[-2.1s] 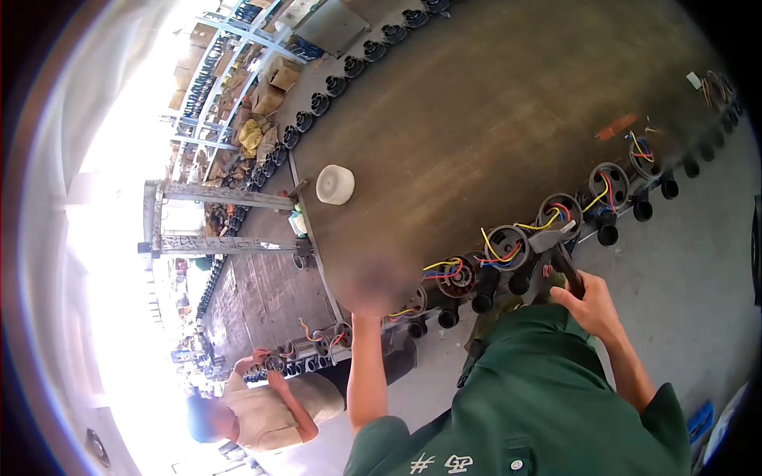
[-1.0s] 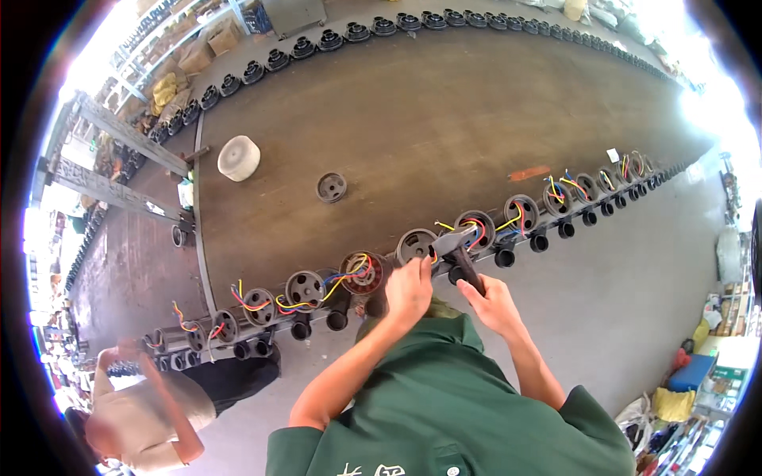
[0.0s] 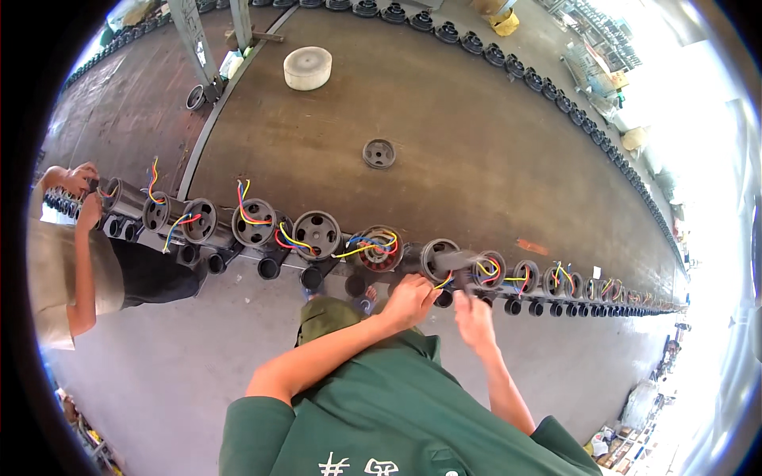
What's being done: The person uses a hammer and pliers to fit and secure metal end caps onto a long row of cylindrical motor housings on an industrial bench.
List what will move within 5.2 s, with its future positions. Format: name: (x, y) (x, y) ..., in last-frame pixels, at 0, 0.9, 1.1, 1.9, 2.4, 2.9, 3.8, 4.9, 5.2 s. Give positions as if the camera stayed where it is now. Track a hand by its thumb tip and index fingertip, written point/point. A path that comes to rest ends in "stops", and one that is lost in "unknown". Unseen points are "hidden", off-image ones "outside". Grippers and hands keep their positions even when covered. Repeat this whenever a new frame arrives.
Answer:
steel hammer with dark handle: (461, 274) (456, 278) (462, 264) (451, 265) (459, 270) (463, 265) (537, 285) (492, 278) (509, 283)
left hand: (436, 293)/(434, 291) (438, 292)/(430, 294) (436, 291)/(432, 290) (424, 287)/(421, 289) (420, 286)/(419, 288) (425, 287)/(420, 291) (484, 278)/(482, 263) (485, 238)/(471, 239) (481, 235)/(465, 240)
right hand: (458, 292)/(458, 310) (456, 292)/(458, 309) (465, 288)/(462, 309) (455, 291)/(453, 306) (464, 293)/(461, 308) (465, 289)/(464, 303) (521, 305)/(513, 320) (489, 299)/(484, 315) (498, 302)/(491, 315)

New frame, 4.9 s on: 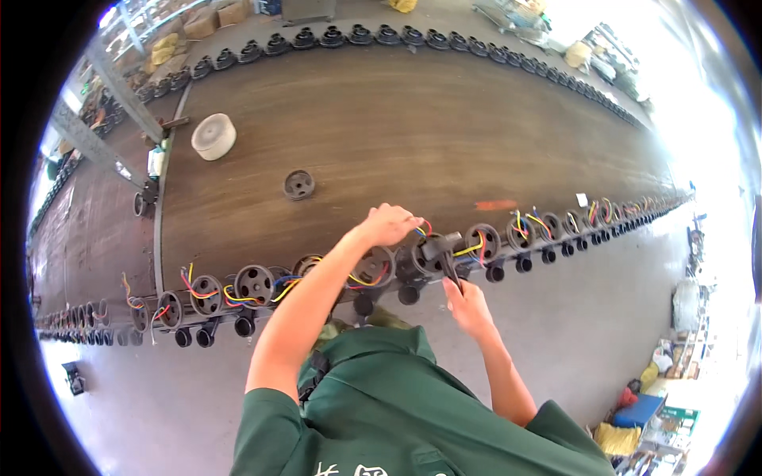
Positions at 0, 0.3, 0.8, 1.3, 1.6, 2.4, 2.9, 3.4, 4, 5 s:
steel hammer with dark handle: (445, 259) (464, 257) (452, 261) (436, 264) (488, 267) (511, 243) (514, 246) (502, 253) (498, 249) (499, 243)
left hand: (422, 221)/(414, 227) (417, 221)/(407, 231) (414, 223)/(397, 230) (409, 230)/(396, 233) (454, 232)/(434, 224) (456, 223)/(447, 225) (460, 219)/(449, 222) stops
right hand: (449, 282)/(453, 299) (457, 282)/(459, 297) (448, 281)/(450, 296) (436, 285)/(438, 298) (481, 291)/(476, 306) (506, 268)/(502, 283) (504, 270)/(501, 286) (493, 270)/(493, 286) (499, 266)/(499, 284) (505, 261)/(504, 280)

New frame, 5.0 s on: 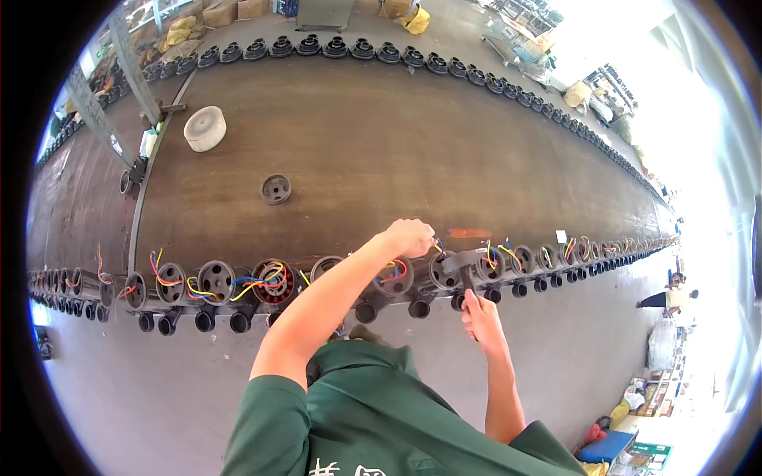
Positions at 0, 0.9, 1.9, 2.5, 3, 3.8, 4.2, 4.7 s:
steel hammer with dark handle: (466, 273) (285, 287) (101, 325) (77, 269) (65, 269) (77, 279) (68, 267) (65, 263)
left hand: (432, 245)/(424, 245) outside unknown
right hand: (469, 291)/(467, 311) (293, 324)/(308, 336) (108, 349)/(118, 350) (77, 292)/(83, 297) (65, 290)/(69, 298) (74, 291)/(85, 298) (67, 287)/(77, 293) (65, 283)/(73, 290)

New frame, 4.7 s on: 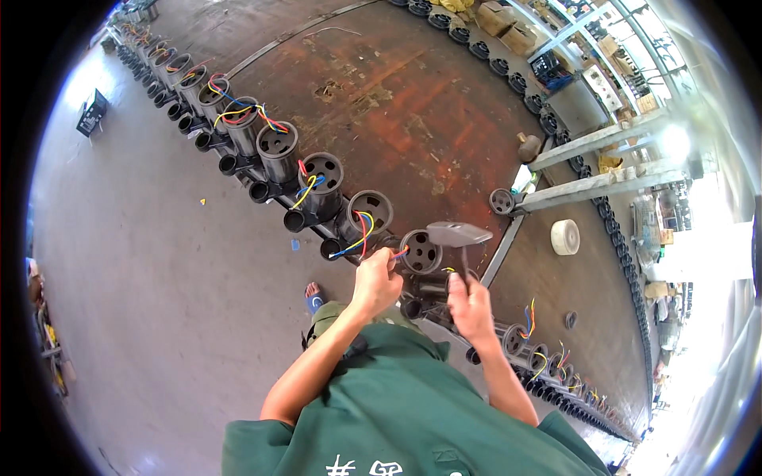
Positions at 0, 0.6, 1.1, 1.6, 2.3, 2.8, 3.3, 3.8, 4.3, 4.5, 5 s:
steel hammer with dark handle: (462, 250) (478, 254) (485, 312) (475, 312) (462, 301) (456, 315) (463, 356) (462, 350) (456, 357) (452, 357) (449, 310)
round metal end cap with holes: (420, 251) (420, 251) (414, 252) (407, 226) (314, 262) (352, 316) (378, 340) (368, 338) (389, 324) (391, 327) (380, 333)
left hand: (392, 274)/(391, 259) (416, 278)/(417, 239) (409, 270)/(430, 228) (413, 250)/(412, 188) (284, 260)/(309, 240) (343, 308)/(348, 291) (352, 339)/(363, 328) (342, 337)/(351, 326) (363, 330)/(377, 319) (368, 330)/(381, 318) (399, 304)/(418, 300)
right hand: (450, 277)/(452, 293) (467, 285)/(458, 303) (475, 332)/(465, 344) (467, 335)/(461, 352) (456, 323)/(459, 334) (451, 331)/(456, 342) (439, 363)/(443, 359) (436, 350)/(442, 336) (431, 355)/(435, 344) (429, 354)/(434, 347) (445, 325)/(448, 333)

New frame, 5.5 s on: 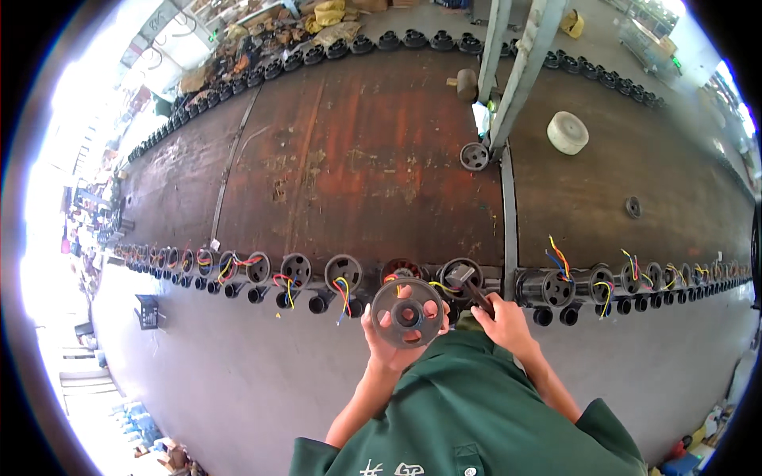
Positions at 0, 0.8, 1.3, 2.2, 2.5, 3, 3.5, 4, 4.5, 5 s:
steel hammer with dark handle: (469, 288) (468, 289) (469, 291) (466, 291) (464, 293) (455, 312) (473, 300) (469, 291) (474, 289) (488, 285)
round metal end cap with holes: (632, 207) (632, 207) (632, 207) (632, 207) (632, 207) (633, 204) (634, 201) (514, 172) (506, 169) (506, 169)
round metal end cap with holes: (407, 313) (480, 149) stops
left hand: (365, 302)/(411, 284) (433, 303)/(433, 316) (421, 311)/(421, 324) (444, 317)/(444, 328) (478, 311)/(483, 315) (483, 323)/(492, 323) (502, 308)/(509, 307) (502, 297)/(510, 301) (513, 305)/(522, 304) (245, 402)/(217, 395)
right hand: (474, 310)/(486, 309) (469, 314)/(482, 309) (473, 313)/(485, 308) (471, 320)/(482, 313) (477, 329)/(481, 320) (619, 204)/(627, 210) (621, 201)/(625, 205) (533, 165)/(533, 172) (492, 332)/(489, 318) (513, 310)/(520, 302)

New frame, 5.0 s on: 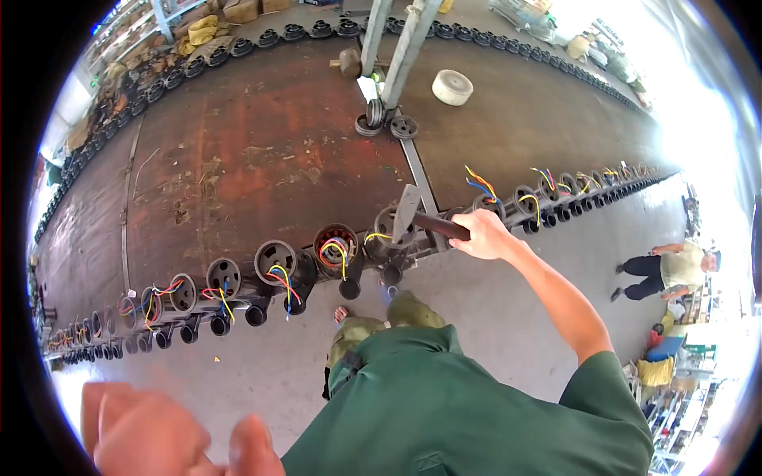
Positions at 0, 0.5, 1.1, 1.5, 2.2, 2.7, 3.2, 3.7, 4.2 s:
steel hammer with dark handle: (425, 220) (412, 213) (419, 217) stops
round metal end cap with holes: hidden hidden hidden (685, 317) (592, 371) (584, 356) (628, 250) (586, 119) (486, 161)
left hand: (231, 417)/(188, 421) (287, 433)/(251, 441) (562, 280)/(591, 259) (594, 278)/(626, 256) (624, 291)/(666, 275) (639, 332)/(679, 380) (557, 349)/(635, 318) (361, 276)/(356, 274) (347, 274)/(343, 274)
right hand: (454, 242)/(458, 232) (444, 222)/(444, 213) (437, 227)/(445, 204) (548, 303)/(554, 305) (539, 384)/(533, 397) (503, 377)/(494, 378) (495, 288)/(482, 294) (482, 218)/(477, 244) (487, 194)/(494, 206)

